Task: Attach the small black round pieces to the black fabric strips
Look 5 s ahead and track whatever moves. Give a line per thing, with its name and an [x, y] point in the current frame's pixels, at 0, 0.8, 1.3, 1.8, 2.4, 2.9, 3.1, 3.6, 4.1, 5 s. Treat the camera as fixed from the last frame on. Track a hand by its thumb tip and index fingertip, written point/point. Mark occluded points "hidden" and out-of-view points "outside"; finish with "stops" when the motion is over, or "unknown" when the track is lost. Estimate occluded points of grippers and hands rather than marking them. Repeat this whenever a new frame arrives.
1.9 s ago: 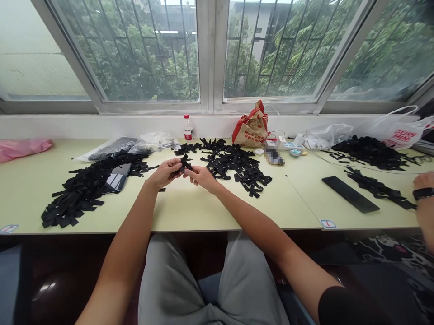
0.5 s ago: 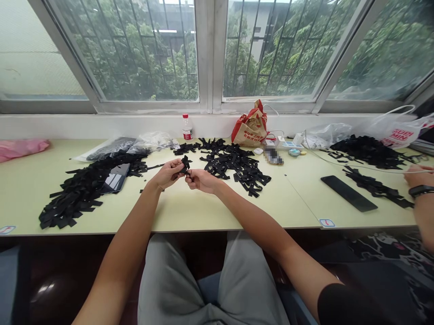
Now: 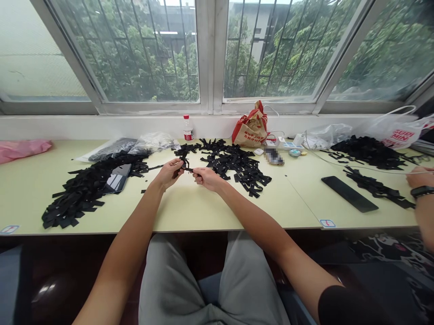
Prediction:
bunch of black fabric strips: [184, 166] [186, 170] [179, 172] [173, 173] [173, 173] [170, 177] [172, 175] [159, 181] stops
left hand: [184, 163]/[182, 164] [186, 168]/[183, 171] [177, 169]/[177, 171] [169, 167]/[173, 165] [158, 172]/[159, 165] [164, 185]/[169, 174] [171, 181]/[179, 175] [187, 174]/[194, 170] [203, 175]/[206, 170] [207, 183]/[216, 180]
right hand: [192, 171]/[196, 173] [190, 172]/[187, 171] [199, 172]/[193, 172] [200, 168]/[193, 168] [203, 167]/[198, 164] [214, 157]/[209, 159] [224, 153]/[219, 154] [214, 167]/[207, 164] [217, 168]/[208, 166] [220, 170]/[210, 170]

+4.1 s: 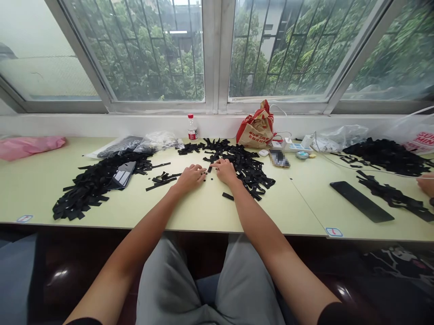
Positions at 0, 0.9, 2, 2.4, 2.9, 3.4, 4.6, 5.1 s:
black fabric strip: [210, 169] [214, 171] [211, 166] [209, 169] [203, 165] [198, 171] [173, 168] [173, 168]
bunch of black fabric strips: hidden hidden hidden hidden hidden hidden [220, 171] [210, 164]
left hand: [204, 175]/[208, 169] [208, 182]/[217, 180] [208, 166]/[210, 167] [210, 164]/[213, 166] [204, 165]/[206, 167] [194, 168]/[197, 168] [214, 166]/[215, 158] [208, 160]/[209, 159]
right hand: [219, 168]/[210, 166] [222, 170]/[212, 170] [212, 168]/[210, 167] [215, 162]/[212, 167] [207, 164]/[207, 170] [202, 173]/[204, 178] [215, 158]/[213, 159] [212, 155]/[212, 157]

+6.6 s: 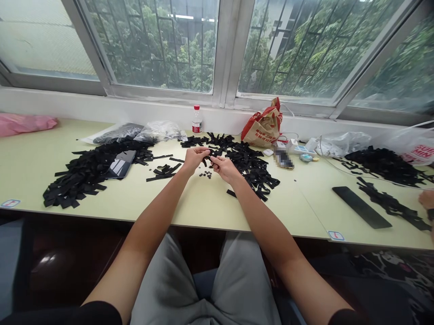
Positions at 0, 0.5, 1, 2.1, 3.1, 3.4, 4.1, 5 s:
left hand: [212, 151]/[210, 150] [212, 151]/[209, 151] [214, 152]/[211, 152] [215, 156]/[210, 156] [214, 156]/[215, 149] [214, 156]/[214, 159] [214, 156]/[214, 161] [201, 149]/[200, 155]

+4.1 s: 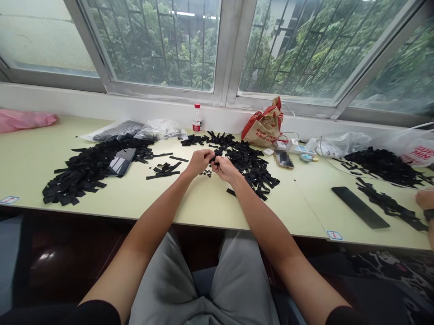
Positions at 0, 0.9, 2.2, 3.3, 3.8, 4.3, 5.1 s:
bunch of black fabric strips: [215, 160] [206, 154] [175, 162] [175, 162] [175, 162] [175, 162] hidden
few black fabric strips: hidden hidden hidden [213, 165] [224, 162] [218, 156] [212, 162]
left hand: [214, 155]/[214, 160] [201, 148]/[200, 154] [171, 162]/[170, 158] [216, 172]/[216, 166] [219, 175]/[222, 169] [220, 162]/[218, 156] [212, 158]/[213, 157]
right hand: [212, 160]/[216, 159] [212, 154]/[216, 158] [208, 168]/[206, 169] [218, 166]/[215, 167] [226, 152]/[225, 151] [223, 151]/[224, 147] [212, 155]/[213, 158]

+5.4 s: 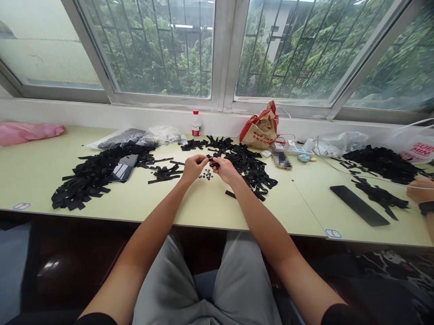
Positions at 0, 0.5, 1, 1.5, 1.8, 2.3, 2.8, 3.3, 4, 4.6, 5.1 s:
left hand: [209, 160]/[209, 161] [209, 160]/[208, 156] [208, 160]/[207, 159] [191, 156]/[191, 157] [200, 157]/[199, 157] [207, 159]/[205, 163] [206, 157]/[203, 163] [209, 163]/[210, 161] [206, 161]/[204, 165] [208, 165]/[206, 166] [181, 157]/[179, 158]
right hand: [212, 157]/[213, 161] [208, 164]/[210, 167] [209, 164]/[211, 166] [211, 161]/[214, 164] [212, 159]/[212, 160] [209, 163]/[210, 161] [208, 163]/[209, 165] [209, 160]/[208, 163] [205, 163]/[206, 168] [205, 166]/[210, 169] [209, 161]/[213, 170]

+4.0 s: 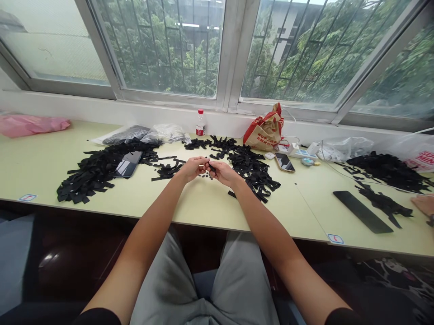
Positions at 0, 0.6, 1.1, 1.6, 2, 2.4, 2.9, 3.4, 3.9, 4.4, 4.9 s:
bunch of black fabric strips: hidden hidden hidden hidden hidden [235, 160] [210, 168] stops
left hand: [210, 160]/[208, 164] [212, 164]/[210, 165] [184, 155]/[183, 156] [202, 161]/[205, 160] [209, 165]/[209, 167] [211, 163]/[211, 163] [211, 156]/[208, 161] [210, 157]/[206, 165] [210, 159]/[209, 164] [212, 160]/[211, 163] [213, 161]/[214, 164]
right hand: [210, 162]/[209, 167] [209, 166]/[213, 168] [212, 160]/[217, 169] [207, 168]/[206, 171] [232, 166]/[237, 167] [237, 154]/[235, 155] [209, 163]/[207, 165] [209, 161]/[208, 166] [208, 165]/[208, 167] [208, 167]/[210, 167] [208, 169]/[211, 168]

